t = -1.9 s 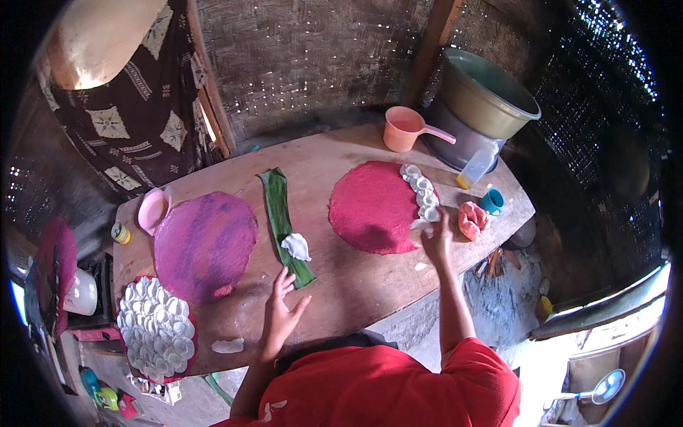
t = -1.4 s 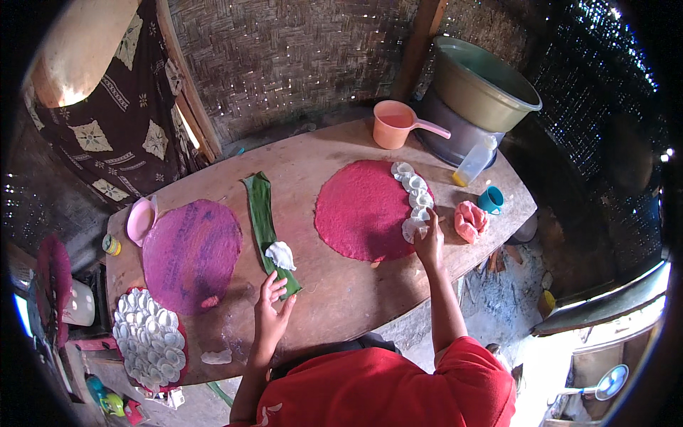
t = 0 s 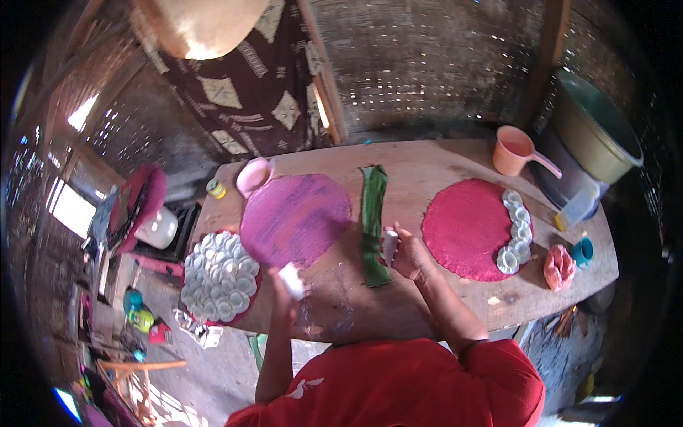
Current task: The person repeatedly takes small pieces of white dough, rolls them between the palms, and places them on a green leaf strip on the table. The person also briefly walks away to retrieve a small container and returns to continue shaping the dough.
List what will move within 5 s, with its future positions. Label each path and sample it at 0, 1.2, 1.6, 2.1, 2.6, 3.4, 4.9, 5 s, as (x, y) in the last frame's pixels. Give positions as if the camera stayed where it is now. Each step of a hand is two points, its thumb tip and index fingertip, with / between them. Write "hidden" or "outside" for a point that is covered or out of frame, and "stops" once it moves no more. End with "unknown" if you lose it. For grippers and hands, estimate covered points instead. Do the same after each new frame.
white dough lump: (390, 246) (353, 264) (355, 260) (388, 228) (373, 248) (361, 265) (320, 281) (329, 293)
small white dough piece: (291, 281) (341, 279) (343, 276) (316, 283) (283, 301) stops
left hand: (269, 273)/(295, 271) (355, 280)/(354, 276) (357, 278)/(347, 268) (333, 290)/(321, 275) (337, 275)/(328, 260) (355, 266)/(350, 262) (319, 253)/(330, 226) (331, 263)/(350, 222)
right hand: (398, 224)/(384, 230) (362, 259)/(350, 245) (354, 275)/(350, 240) (379, 237)/(389, 214) (368, 264)/(374, 229) (360, 283)/(358, 248) (324, 291)/(312, 249) (316, 306)/(302, 237)

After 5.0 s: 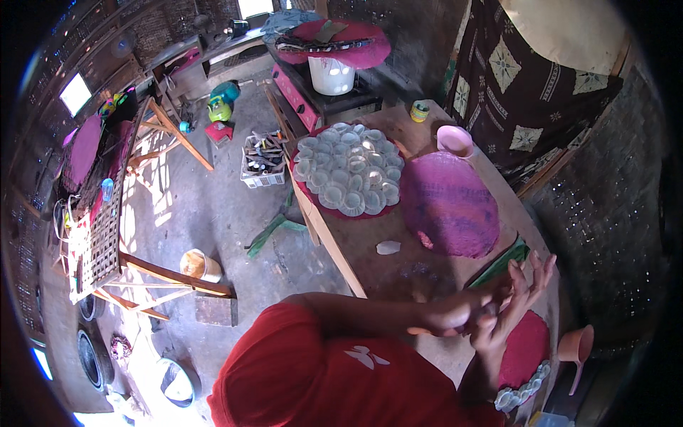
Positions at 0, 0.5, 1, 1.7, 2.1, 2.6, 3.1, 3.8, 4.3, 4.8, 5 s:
white dough lump: (488, 312) (479, 294) hidden hidden (395, 287) (347, 268) (140, 261) hidden hidden hidden (143, 256)
clear plastic sheet: (429, 280) hidden hidden hidden hidden hidden hidden hidden hidden (336, 298) (353, 303)
black phone: hidden hidden hidden hidden hidden hidden (66, 277) (87, 275) (97, 267) (97, 246) (96, 247)
left hand: (504, 294)/(522, 277) (476, 266)/(491, 260) (441, 253)/(457, 221) (465, 273)/(485, 269) (395, 251)/(428, 255) (347, 228)/(374, 230) (138, 247)/(126, 241) (95, 286)/(93, 286) (98, 273)/(95, 280) (91, 237)/(88, 232) (138, 235)/(149, 229)
right hand: (479, 312)/(522, 261) (476, 301)/(515, 230) (460, 256)/(469, 217) (430, 305)/(430, 258) (453, 272)/(456, 258) (456, 293)/(469, 278) (494, 297)/(489, 280) (388, 309)/(406, 289) (339, 328)/(345, 330) (359, 356)/(363, 342) (352, 332)/(366, 319)

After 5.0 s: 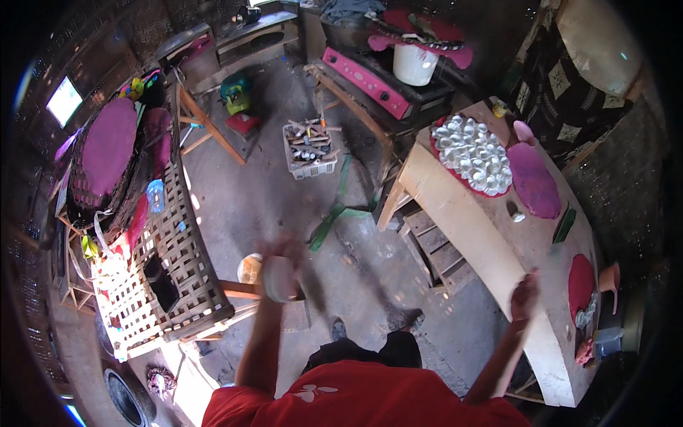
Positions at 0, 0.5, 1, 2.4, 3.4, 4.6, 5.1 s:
white dough lump: (279, 278) (477, 278) (539, 269) (558, 228) (553, 241) (572, 227) (563, 228)
clear plastic sheet: (544, 250) (534, 259) (526, 266) (547, 219) (540, 235) hidden hidden
left hand: (260, 251)/(284, 239) (470, 253)/(488, 258) (532, 265)/(530, 258) (535, 287)/(538, 269) (534, 285)/(537, 268) (564, 202)/(567, 219) (558, 226)/(558, 222)
right hand: (533, 275)/(533, 265) (480, 273)/(485, 261) (554, 266)/(552, 255) (552, 228)/(564, 220) (547, 238)/(556, 230) (581, 227)/(578, 225) (571, 226)/(565, 226)

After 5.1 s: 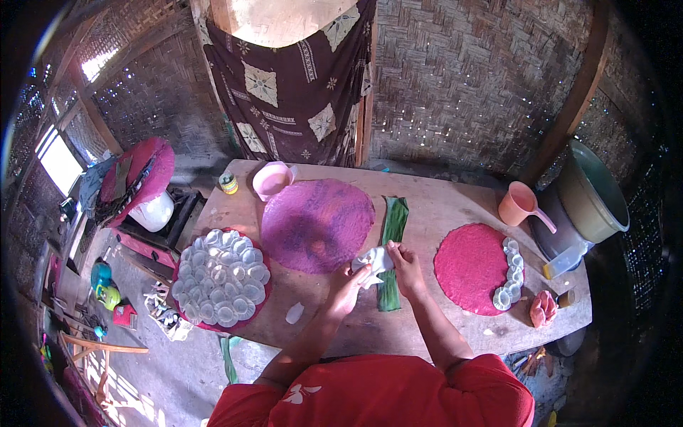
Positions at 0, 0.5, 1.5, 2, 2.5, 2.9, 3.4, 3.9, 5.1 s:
white dough lump: (376, 263) (407, 253) hidden hidden hidden hidden (409, 252) stops
pleated white dough round: hidden (346, 258) (368, 275) (366, 259) (367, 246) (358, 249) (347, 235) (326, 240) (321, 238)
left hand: (367, 267)/(367, 259) (327, 248)/(340, 246) (362, 257)/(367, 264) (328, 256)/(359, 252) (358, 259)/(352, 226) (348, 248)/(345, 210) (317, 250)/(300, 225) (295, 280)/(291, 266) (352, 309)/(350, 299)
right hand: (390, 245)/(384, 250) (383, 258)/(383, 249) (371, 255)/(367, 252) (368, 243)/(370, 243) (373, 259)/(380, 237) (363, 250)/(361, 239) (344, 226)/(344, 221) (353, 220)/(349, 212) (322, 232)/(318, 227)

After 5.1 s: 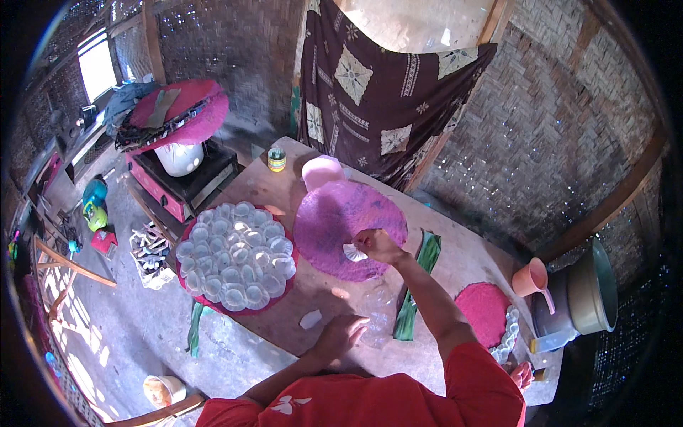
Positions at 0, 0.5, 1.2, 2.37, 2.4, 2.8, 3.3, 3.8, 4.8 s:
pleated white dough round: (354, 251) (361, 257) (356, 255) (365, 262) stops
right hand: (357, 245)/(354, 238) (370, 253)/(371, 252) (360, 245)/(363, 245) (372, 255)/(374, 247) (371, 256)/(372, 247) (374, 253)/(375, 243) (377, 255)/(377, 248) (383, 258)/(374, 254) (369, 259)/(376, 252)

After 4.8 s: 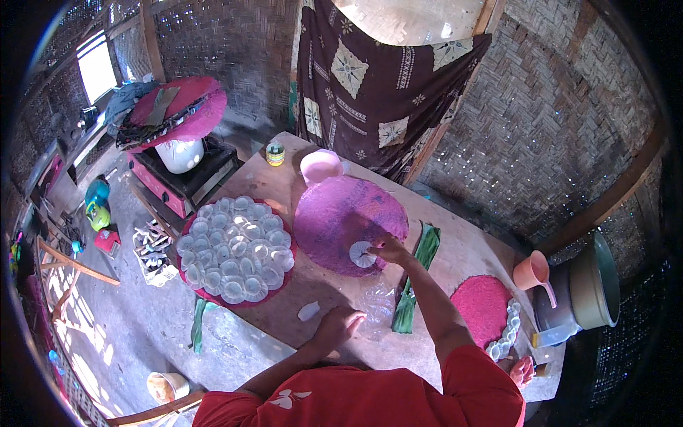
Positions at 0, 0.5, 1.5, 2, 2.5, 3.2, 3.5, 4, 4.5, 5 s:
white dough lump: (431, 284) (431, 284) (431, 284) (422, 286) (423, 307) (419, 283) (423, 260) (431, 251) (438, 283) (419, 290)
clear plastic sheet: (376, 306) (376, 306) (376, 306) (383, 311) (409, 300) (409, 291) (414, 251) (414, 283) (412, 337) (412, 337)
right hand: (368, 251)/(376, 244) (368, 254)/(373, 245) (366, 254)/(375, 240) (417, 290)/(435, 280) (424, 300)/(410, 288) (402, 296)/(417, 271) (408, 267)/(422, 249) (413, 256)/(418, 244) (432, 280)/(426, 276) (412, 292)/(425, 281)

